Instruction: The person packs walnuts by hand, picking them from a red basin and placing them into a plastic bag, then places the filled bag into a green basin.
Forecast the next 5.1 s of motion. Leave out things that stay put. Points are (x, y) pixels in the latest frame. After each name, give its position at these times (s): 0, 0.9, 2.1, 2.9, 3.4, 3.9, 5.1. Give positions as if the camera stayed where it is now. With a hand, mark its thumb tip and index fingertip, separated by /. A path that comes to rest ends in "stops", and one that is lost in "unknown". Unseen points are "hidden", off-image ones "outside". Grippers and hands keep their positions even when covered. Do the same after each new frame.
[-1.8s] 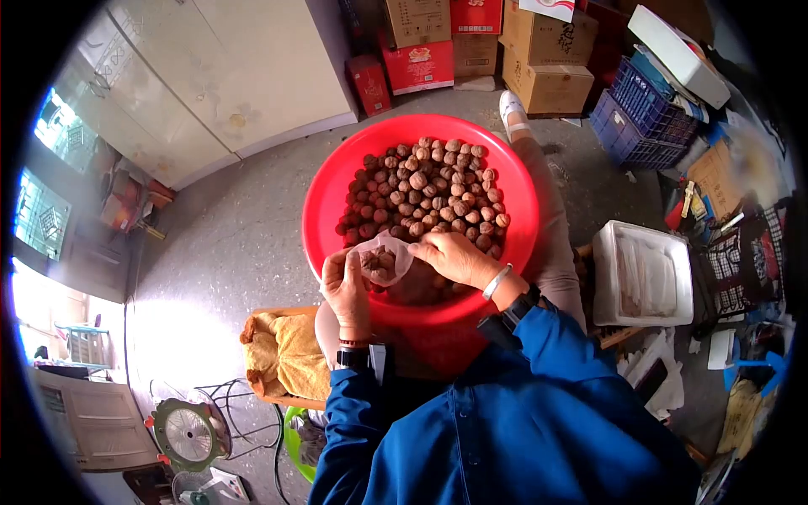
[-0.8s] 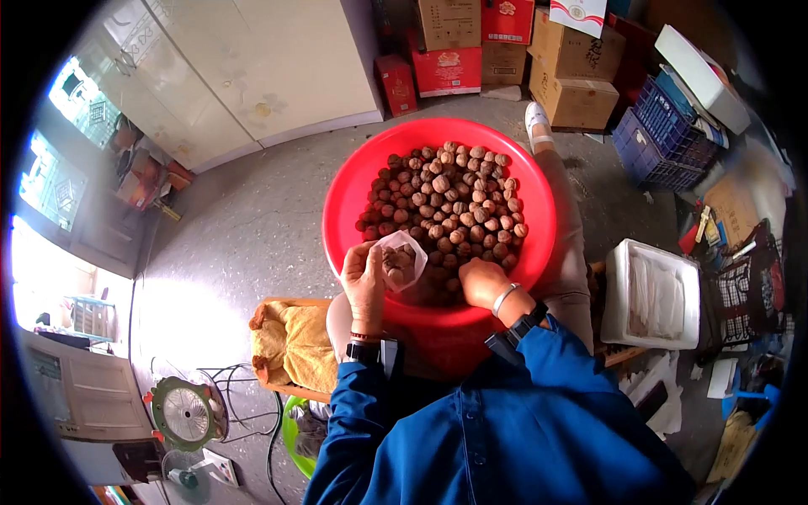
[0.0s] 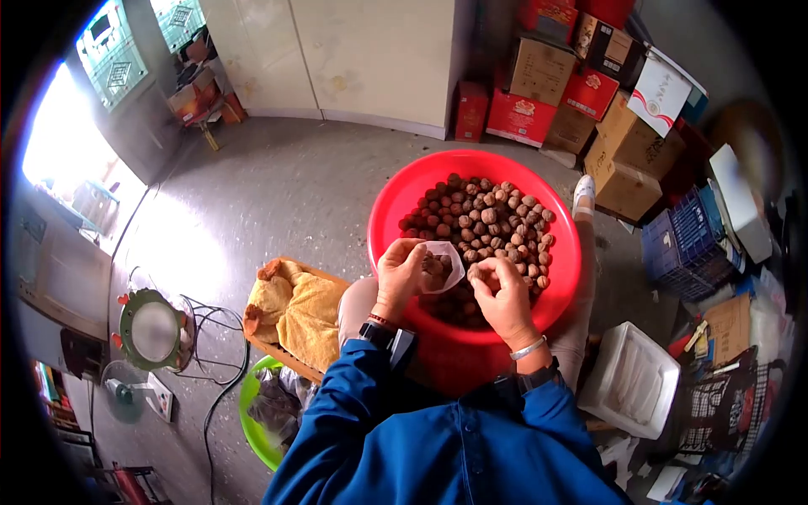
translucent white plastic bag: (437, 268) (459, 260) (236, 391) (251, 418) (288, 413) (282, 410) hidden
left hand: (421, 245)/(424, 242) (453, 282)/(447, 267) (221, 381)/(219, 377) (226, 421)/(228, 419) (281, 420)/(276, 425) (305, 411)/(289, 396) (426, 257)/(429, 262)
right hand: (477, 279)/(483, 265) (464, 264)/(459, 264) (450, 302)/(453, 295) (451, 301)/(454, 297) (450, 302)/(453, 300) (449, 301)/(451, 301) (578, 307)/(580, 305)

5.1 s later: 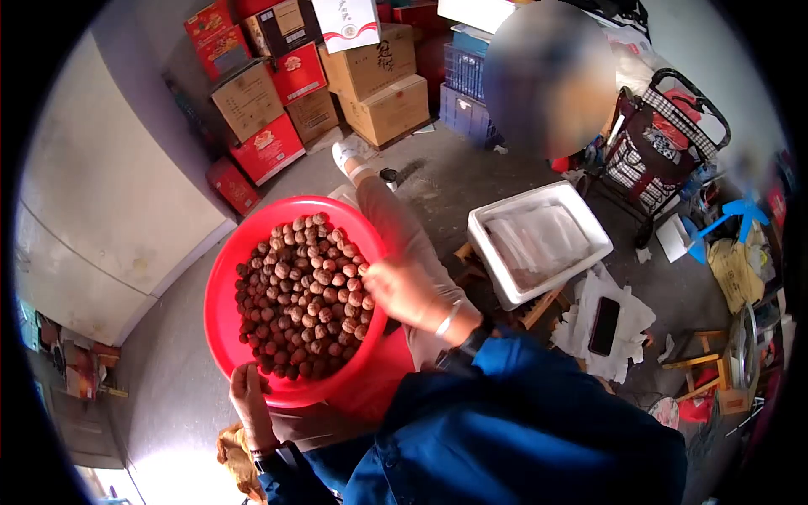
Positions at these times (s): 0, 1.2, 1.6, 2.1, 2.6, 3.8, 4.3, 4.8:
translucent white plastic bag: hidden (406, 215) (308, 293) (283, 311) (260, 336) (280, 345) stops
left hand: (251, 364)/(258, 363) (302, 331)/(305, 327) (307, 333)/(313, 325) (278, 344)/(281, 348) (248, 355)/(244, 350) (264, 355)/(265, 349) stops
right hand: (375, 280)/(376, 276) (405, 246)/(409, 243) (318, 330)/(315, 328) (288, 326)/(293, 327) (283, 319)/(288, 321) (512, 246)/(508, 240) (510, 234)/(508, 230) (508, 230)/(505, 231)

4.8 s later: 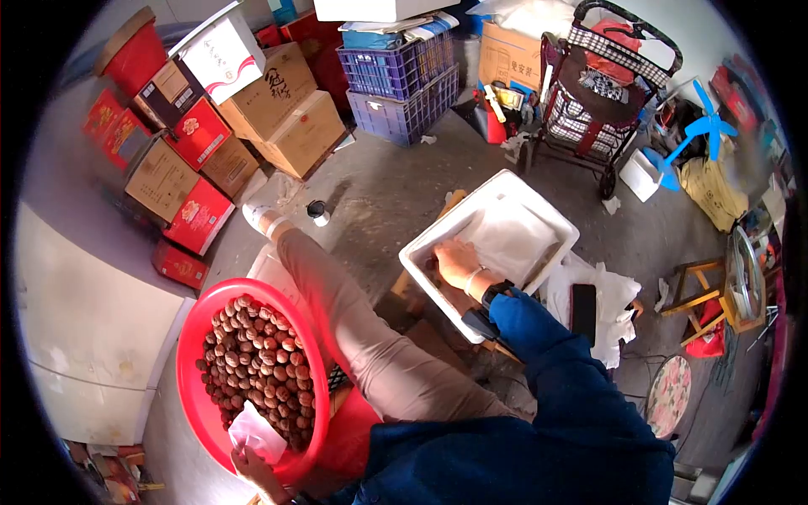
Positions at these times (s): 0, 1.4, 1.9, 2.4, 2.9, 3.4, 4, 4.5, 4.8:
translucent white plastic bag: (256, 433) (257, 433) (257, 433) (256, 434) (256, 433) (250, 437) (234, 448) stops
left hand: (245, 443)/(244, 437) (245, 443)/(243, 437) (246, 442)/(244, 436) (246, 443)/(245, 436) (244, 444)/(244, 438) (241, 448)/(240, 441) (231, 460)/(220, 454) stops
right hand: (439, 252)/(438, 252) (429, 268)/(433, 264) (434, 267)/(433, 257) (437, 259)/(426, 255) (432, 262)/(431, 252) (426, 254)/(422, 252) (410, 261)/(405, 257) (281, 390)/(278, 382) (294, 403)/(293, 396)

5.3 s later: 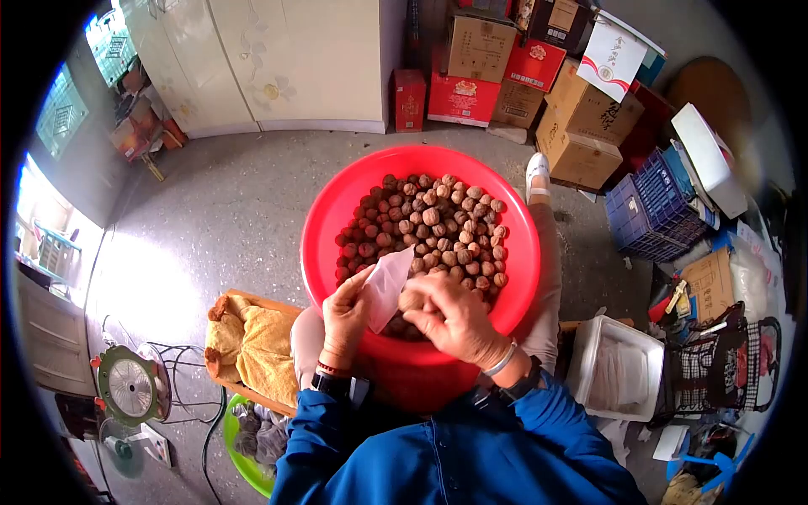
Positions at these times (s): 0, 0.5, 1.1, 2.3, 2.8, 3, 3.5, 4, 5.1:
translucent white plastic bag: (386, 287) (383, 292) (355, 283) (364, 285) (376, 289) (376, 290) (378, 292) stops
brown walnut: (412, 300) (390, 299) hidden hidden hidden hidden hidden hidden hidden
brown walnut: hidden hidden hidden (457, 283) (412, 267) hidden hidden hidden hidden
left hand: (367, 288)/(370, 266) (363, 289)/(366, 274) (327, 277)/(328, 265) (344, 278)/(344, 263) (358, 280)/(359, 263) (356, 280)/(359, 266) (360, 281)/(364, 267) (374, 288)/(379, 277) (367, 289)/(376, 277)
right hand: (411, 312)/(412, 284) (388, 310)/(391, 287) (431, 298)/(426, 279) (455, 288)/(463, 275) (411, 282)/(420, 257) (409, 288)/(419, 270) (469, 303)/(464, 298) (460, 300)/(463, 294) (419, 296)/(425, 293)

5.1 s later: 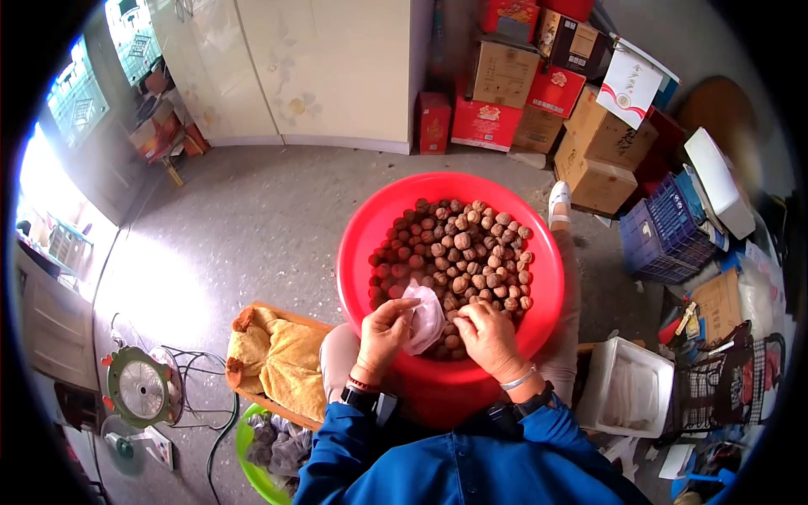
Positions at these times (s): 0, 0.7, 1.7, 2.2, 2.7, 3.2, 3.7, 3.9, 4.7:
brown walnut: hidden hidden hidden hidden hidden hidden (502, 306) (484, 304) hidden
right hand: (458, 317)/(463, 315) (475, 323)/(476, 309) (474, 319)/(478, 307) (455, 312)/(465, 289) (515, 299)/(517, 291) (512, 312)/(508, 304) (503, 308)/(505, 292) (483, 309)/(492, 294) (503, 299)/(513, 283)

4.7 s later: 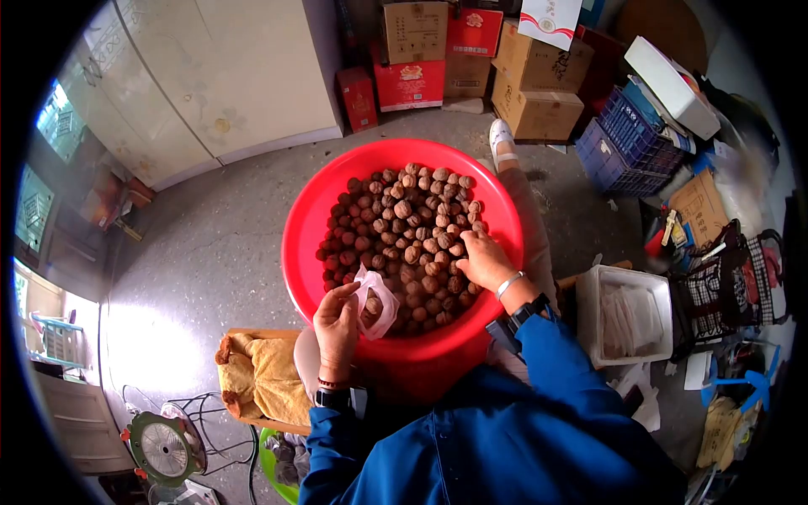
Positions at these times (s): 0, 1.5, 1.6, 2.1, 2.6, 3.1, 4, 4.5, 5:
brown walnut: hidden hidden (423, 296) (424, 292) (407, 280) hidden hidden hidden hidden
left hand: (351, 294)/(354, 282) (352, 293)/(355, 281) (352, 293)/(356, 282) (353, 293)/(358, 282) (349, 292)/(353, 281) (341, 290)/(345, 279) stops
right hand: (457, 257)/(463, 239) (419, 308)/(429, 304) (417, 293)/(425, 299) (420, 285)/(419, 285) (403, 269)/(408, 267) (392, 284)/(399, 290) (381, 299)/(379, 278) (412, 277)/(412, 265) (401, 327)/(388, 316)

